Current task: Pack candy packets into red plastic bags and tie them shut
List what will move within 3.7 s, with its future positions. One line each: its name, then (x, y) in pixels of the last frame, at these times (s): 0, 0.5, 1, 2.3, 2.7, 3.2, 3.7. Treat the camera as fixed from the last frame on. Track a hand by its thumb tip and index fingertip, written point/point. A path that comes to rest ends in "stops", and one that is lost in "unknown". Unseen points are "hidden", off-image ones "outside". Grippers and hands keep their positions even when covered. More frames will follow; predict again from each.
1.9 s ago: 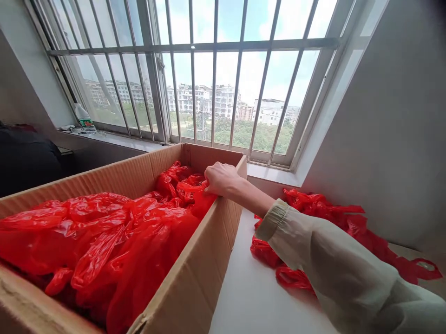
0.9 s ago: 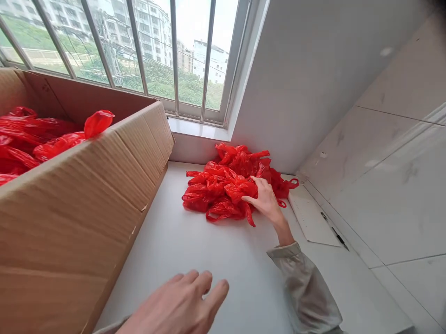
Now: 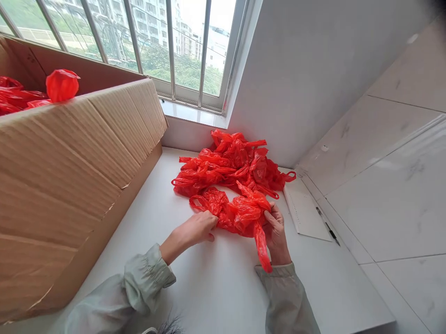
red plastic bag with candy: (240, 213) (248, 223) (216, 238) (218, 222) (219, 228) (218, 229) (217, 233)
left hand: (210, 233)/(215, 231) (230, 203)/(238, 206) (218, 241)/(215, 221) (185, 217)/(183, 206) (210, 214)/(225, 204) (205, 212)/(209, 210) (202, 225)/(208, 227)
right hand: (265, 211)/(267, 210) (267, 216)/(267, 214) (231, 228)/(232, 214) (260, 217)/(259, 211) (229, 212)/(225, 201) (242, 210)/(239, 211) (228, 226)/(225, 222)

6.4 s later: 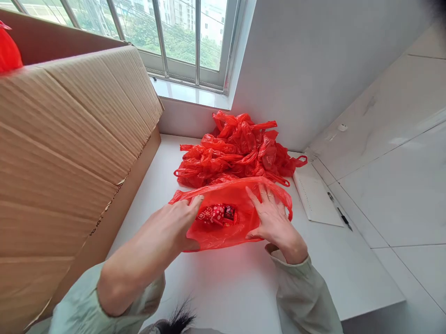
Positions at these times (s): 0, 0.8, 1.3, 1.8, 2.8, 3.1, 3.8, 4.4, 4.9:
red plastic bag with candy: (229, 213) (221, 209) (222, 214) (214, 211) (219, 211) stops
red candy packet with white dots: (217, 214) (217, 214) (217, 214) (221, 210) (231, 222) (231, 218) (234, 208) (235, 210) (237, 211)
left hand: (195, 236)/(207, 212) (185, 213)/(211, 198) (198, 214)/(208, 211) (224, 210)/(221, 207) (232, 222)/(229, 225) (239, 219)/(235, 223) (239, 216)/(234, 214) (240, 218)/(236, 217) (240, 207)/(236, 213)
right hand: (250, 237)/(248, 189) (252, 211)/(241, 195) (251, 209)/(238, 205) (248, 202)/(243, 191) (237, 214)/(239, 220) (239, 209)/(240, 217) (237, 213)/(236, 203) (240, 218)/(238, 204) (243, 208)/(243, 210)

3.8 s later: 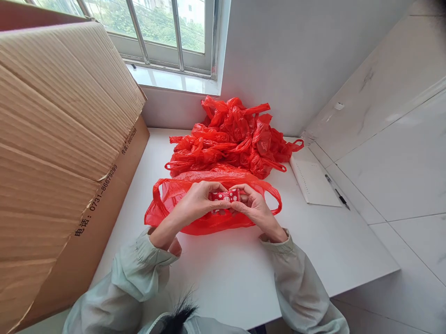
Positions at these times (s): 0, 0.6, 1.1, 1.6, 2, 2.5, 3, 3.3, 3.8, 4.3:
red candy packet with white dots: (226, 197) (228, 199) (230, 200) (229, 204) (228, 208) (228, 210) (228, 209) (228, 209) (230, 205) (230, 202)
left hand: (233, 204)/(229, 203) (234, 206)/(230, 205) (233, 195)/(230, 202) (231, 197)/(231, 204) (237, 200)/(230, 207) (234, 199)/(232, 204) (237, 204)/(231, 206) (237, 200)/(231, 206) (236, 196)/(232, 201) (233, 198)/(227, 202)
right hand: (231, 202)/(230, 192) (235, 206)/(232, 192) (237, 196)/(237, 198) (236, 196)/(233, 201) (235, 196)/(233, 203) (234, 197)/(235, 203) (235, 196)/(236, 203) (235, 196)/(236, 203) (238, 193)/(239, 201) (236, 195)/(235, 197)

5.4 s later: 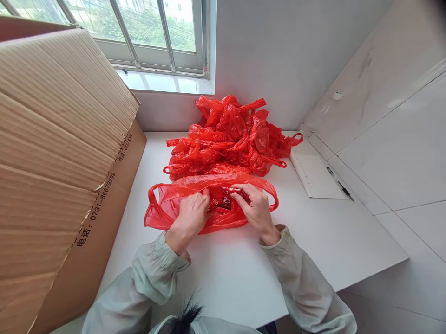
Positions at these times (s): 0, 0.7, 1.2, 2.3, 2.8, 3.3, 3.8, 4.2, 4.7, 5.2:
red candy packet with gold characters: (216, 198) (210, 190) (224, 195) (228, 199) (231, 199) (227, 204) (228, 206) (229, 201) (225, 197) (226, 198)
left hand: (212, 208)/(207, 193) (212, 196)/(209, 182) (231, 208)/(225, 188) (234, 208)/(222, 207) (226, 196)/(222, 205) (238, 204)/(235, 205) (235, 195)/(233, 205) (235, 211)/(226, 212) (231, 210)/(223, 206) (228, 217)/(223, 209)
right hand: (233, 194)/(229, 189) (216, 218)/(217, 212) (233, 195)/(235, 194) (238, 195)/(245, 200) (241, 193)/(248, 200) (237, 199)/(241, 204) (236, 199)/(242, 204) (239, 194)/(246, 200) (236, 197)/(238, 198) (239, 194)/(241, 197)

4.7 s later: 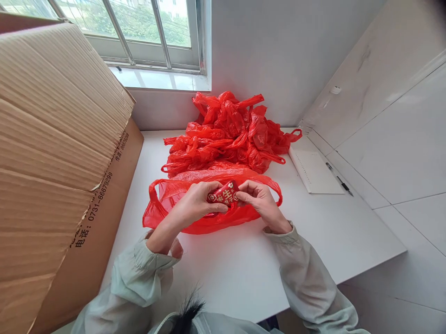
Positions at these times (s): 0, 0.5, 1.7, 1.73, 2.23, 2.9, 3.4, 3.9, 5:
red candy packet with gold characters: (224, 195) (225, 195) (208, 192) (207, 193) hidden hidden hidden hidden hidden
small dark candy packet: hidden hidden (226, 200) (226, 200) (226, 198) (224, 191) (226, 198) (228, 196) (230, 197)
left hand: (230, 208)/(222, 204) (228, 214)/(222, 206) (206, 192)/(210, 182) (205, 191)/(211, 183) (213, 202)/(217, 204) (228, 197)/(216, 203) (230, 200)/(223, 205) (228, 196)/(213, 208) (234, 191)/(232, 194)
right hand: (235, 195)/(237, 196) (238, 191)/(240, 194) (228, 197)/(226, 195) (227, 200)/(225, 194) (225, 209)/(224, 192) (222, 207)/(230, 192) (231, 198)/(230, 190) (235, 194)/(236, 197) (237, 191)/(240, 196)

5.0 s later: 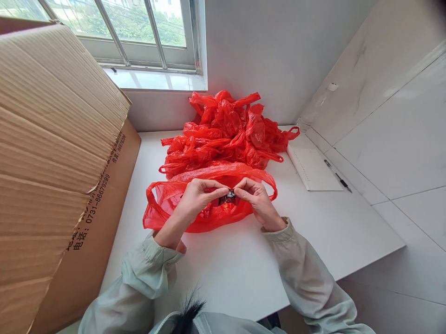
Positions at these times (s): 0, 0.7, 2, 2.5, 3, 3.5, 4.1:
small dark candy packet: (228, 196) (226, 192) (217, 192) hidden hidden hidden hidden
small red candy packet: (226, 209) (226, 209) (226, 209) (229, 196) (231, 198) (221, 192) (224, 193)
left hand: (232, 190)/(231, 193) (231, 202)/(227, 197) (222, 191)/(222, 183) (226, 198)/(229, 193) (235, 198)/(227, 206) (220, 194)/(216, 201) (225, 196)/(221, 202)
right hand: (235, 190)/(238, 195) (233, 193)/(233, 189) (232, 211)/(228, 197) (234, 194)/(236, 196) (233, 193)/(234, 197) (233, 198)/(233, 200) (227, 209)/(230, 205)

